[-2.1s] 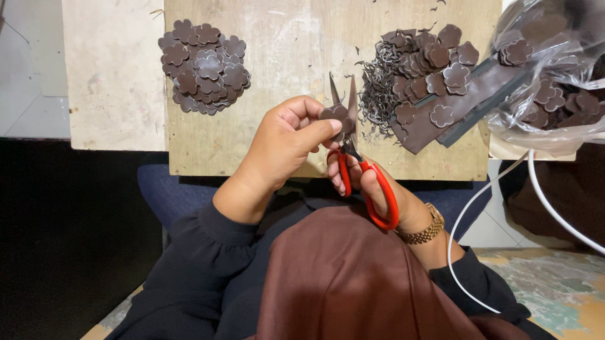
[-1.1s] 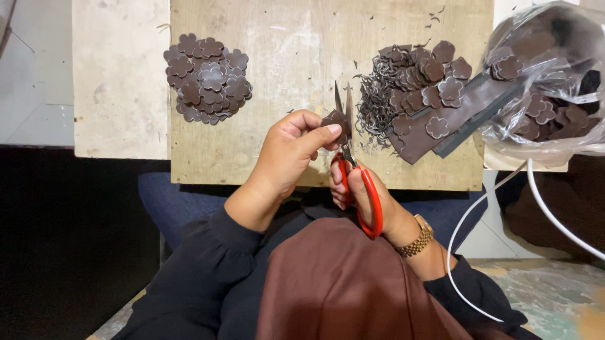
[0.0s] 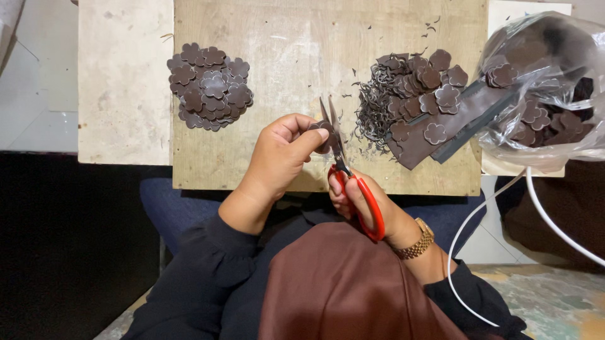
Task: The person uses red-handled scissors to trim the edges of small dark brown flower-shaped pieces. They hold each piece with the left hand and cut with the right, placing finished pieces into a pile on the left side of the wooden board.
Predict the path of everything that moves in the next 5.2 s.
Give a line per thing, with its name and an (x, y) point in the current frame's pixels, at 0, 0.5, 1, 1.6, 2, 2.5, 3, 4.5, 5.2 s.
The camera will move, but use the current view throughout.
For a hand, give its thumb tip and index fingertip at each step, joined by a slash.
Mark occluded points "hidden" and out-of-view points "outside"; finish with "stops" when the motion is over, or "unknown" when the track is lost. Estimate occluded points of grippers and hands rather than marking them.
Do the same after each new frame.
left hand: (321, 133)/(323, 134) (318, 131)/(319, 131) (319, 130)/(318, 133) (319, 137)/(318, 142) (319, 138)/(319, 142) (319, 136)/(316, 142) (319, 135)/(322, 136) (317, 140)/(313, 130) (316, 140)/(308, 122)
right hand: (349, 178)/(339, 195) (342, 177)/(336, 194) (346, 182)/(329, 189) (344, 192)/(328, 191) (341, 197)/(326, 189) (343, 183)/(335, 196) (345, 185)/(331, 192) (346, 185)/(338, 196) (346, 189)/(333, 198)

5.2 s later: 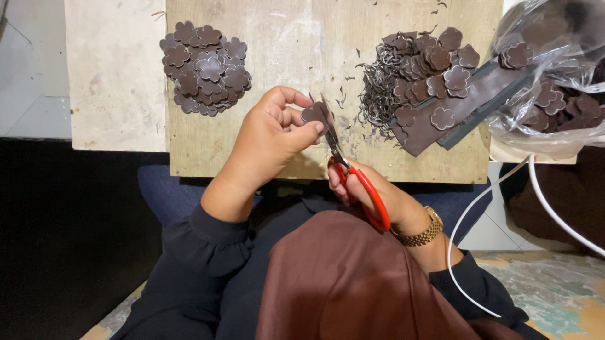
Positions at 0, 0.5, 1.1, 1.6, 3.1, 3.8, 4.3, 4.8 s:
dark brown flower-shaped piece: (317, 117) (317, 118) (318, 118) (318, 120) (330, 126) (331, 126) (335, 127) (336, 127)
left hand: (318, 126)/(310, 107) (318, 126)/(302, 105) (319, 127)/(304, 110) (319, 127)/(304, 111) (327, 126)/(327, 128) (328, 125)/(329, 123) (330, 128)/(327, 127) (332, 128)/(327, 127)
right hand: (348, 177)/(335, 186) (350, 176)/(340, 187) (350, 177)/(332, 183) (350, 175)/(337, 184) (367, 179)/(327, 179) (366, 176)/(329, 176) (357, 168)/(336, 176) (354, 169)/(337, 176)

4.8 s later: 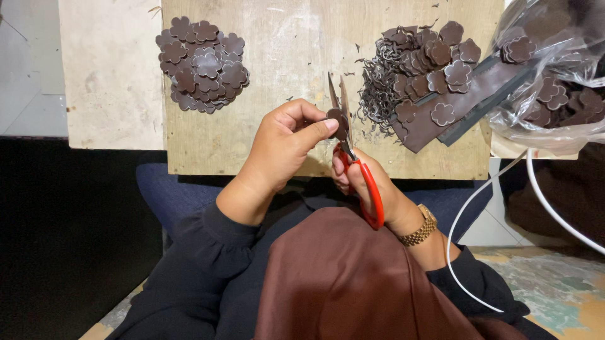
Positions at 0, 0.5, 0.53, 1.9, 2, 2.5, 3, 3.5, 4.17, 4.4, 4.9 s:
red-handled scissors: (347, 148) (345, 149) (346, 150) (344, 156) (344, 155) (379, 131) (388, 120) (403, 137) (435, 135) stops
dark brown flower-shaped piece: (336, 124) (330, 125) (330, 126) (315, 123) (315, 122) (318, 121) (211, 61) hidden hidden hidden hidden
dark brown flower-shaped piece: (406, 111) (406, 111) (406, 111) (406, 111) (406, 111) (406, 111) (406, 111) (406, 111) (406, 111) (402, 107) (393, 96)
left hand: (331, 125)/(327, 124) (323, 122)/(321, 124) (323, 122)/(320, 124) (313, 115)/(313, 118) (313, 115)/(314, 117) (299, 117)/(321, 109) (219, 55)/(204, 47) (331, 140)/(299, 93) (402, 123)/(399, 97) (401, 126)/(404, 106) (402, 112)/(401, 104)
right hand: (353, 167)/(336, 173) (354, 168)/(340, 179) (354, 168)/(340, 179) (353, 169)/(344, 182) (352, 167)/(345, 180) (385, 133)/(367, 151) (407, 115)/(376, 140) (415, 144)/(381, 154) (448, 138)/(407, 145) (446, 135)/(407, 144) (446, 133)/(408, 141)

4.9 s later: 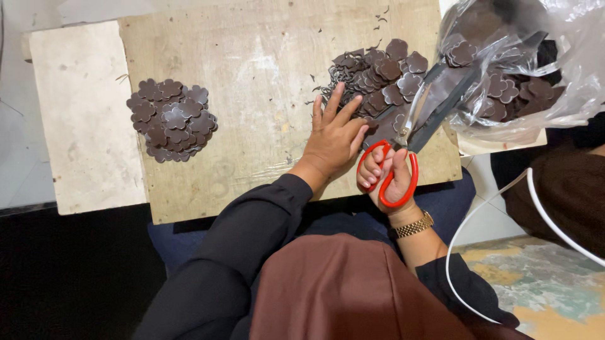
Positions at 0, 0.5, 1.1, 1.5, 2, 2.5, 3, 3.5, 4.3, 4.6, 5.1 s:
red-handled scissors: (400, 142) (401, 139) (397, 137) (389, 131) (389, 119) (376, 122) (381, 129) (390, 134) (343, 157) (335, 163) (329, 164)
dark brown flower-shaped piece: (352, 116) (340, 108) (306, 109) (327, 149) (321, 146) (318, 141) (320, 146) (327, 156) (302, 130) (294, 124) (297, 129)
left hand: (368, 127)/(366, 120) (331, 99)/(336, 104) (300, 124)/(296, 114) (313, 148)/(315, 148) (297, 136)/(302, 123) (311, 143)/(308, 138) (307, 153)/(308, 145) (316, 155)/(313, 141) (295, 129)/(297, 125) (296, 128)/(293, 115) (300, 135)/(294, 115)
right hand: (409, 141)/(378, 154) (403, 136)/(377, 151) (397, 135)/(376, 149) (363, 166)/(364, 157) (340, 156)/(358, 143) (332, 149)/(349, 142) (353, 148)/(353, 156) (339, 162)/(359, 153) (325, 177)/(329, 162) (321, 188)/(316, 174) (322, 193)/(316, 178)

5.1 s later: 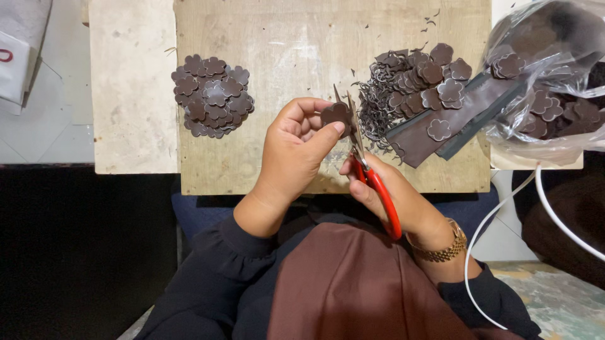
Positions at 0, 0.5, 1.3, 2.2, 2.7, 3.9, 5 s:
dark brown flower-shaped piece: (337, 119) (336, 118) (332, 119) (329, 120) (331, 122) (339, 131) (337, 132)
left hand: (336, 126)/(332, 106) (337, 125)/(330, 106) (333, 125)/(324, 109) (329, 126)/(322, 109) (333, 127)/(325, 113) (338, 131)/(339, 129) (337, 132)/(338, 130)
right hand: (350, 186)/(344, 172) (355, 186)/(341, 177) (362, 176)/(338, 179) (361, 176)/(350, 192) (362, 179)/(343, 185) (370, 185)/(337, 185) (371, 190)/(335, 181)

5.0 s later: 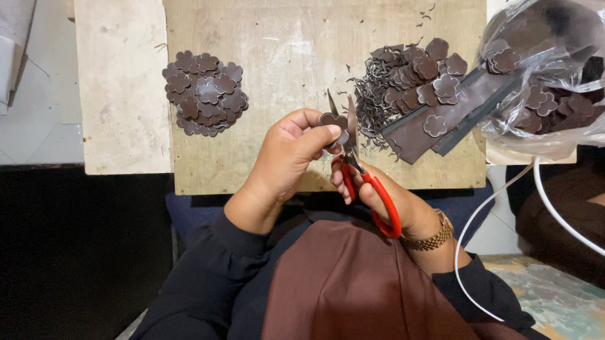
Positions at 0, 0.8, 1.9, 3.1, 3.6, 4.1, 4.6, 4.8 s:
dark brown flower-shaped piece: (333, 129) (327, 131) (339, 134) (336, 130) (320, 119) stops
left hand: (333, 130)/(334, 127) (328, 131)/(326, 128) (339, 134)/(339, 133) (333, 130)/(332, 129) (320, 123)/(319, 117) (319, 125)/(316, 114) stops
right hand: (368, 188)/(331, 179) (362, 190)/(339, 183) (368, 191)/(330, 167) (355, 174)/(339, 180) (350, 168)/(341, 174) (344, 188)/(327, 180) (356, 186)/(328, 183) (353, 186)/(327, 183)

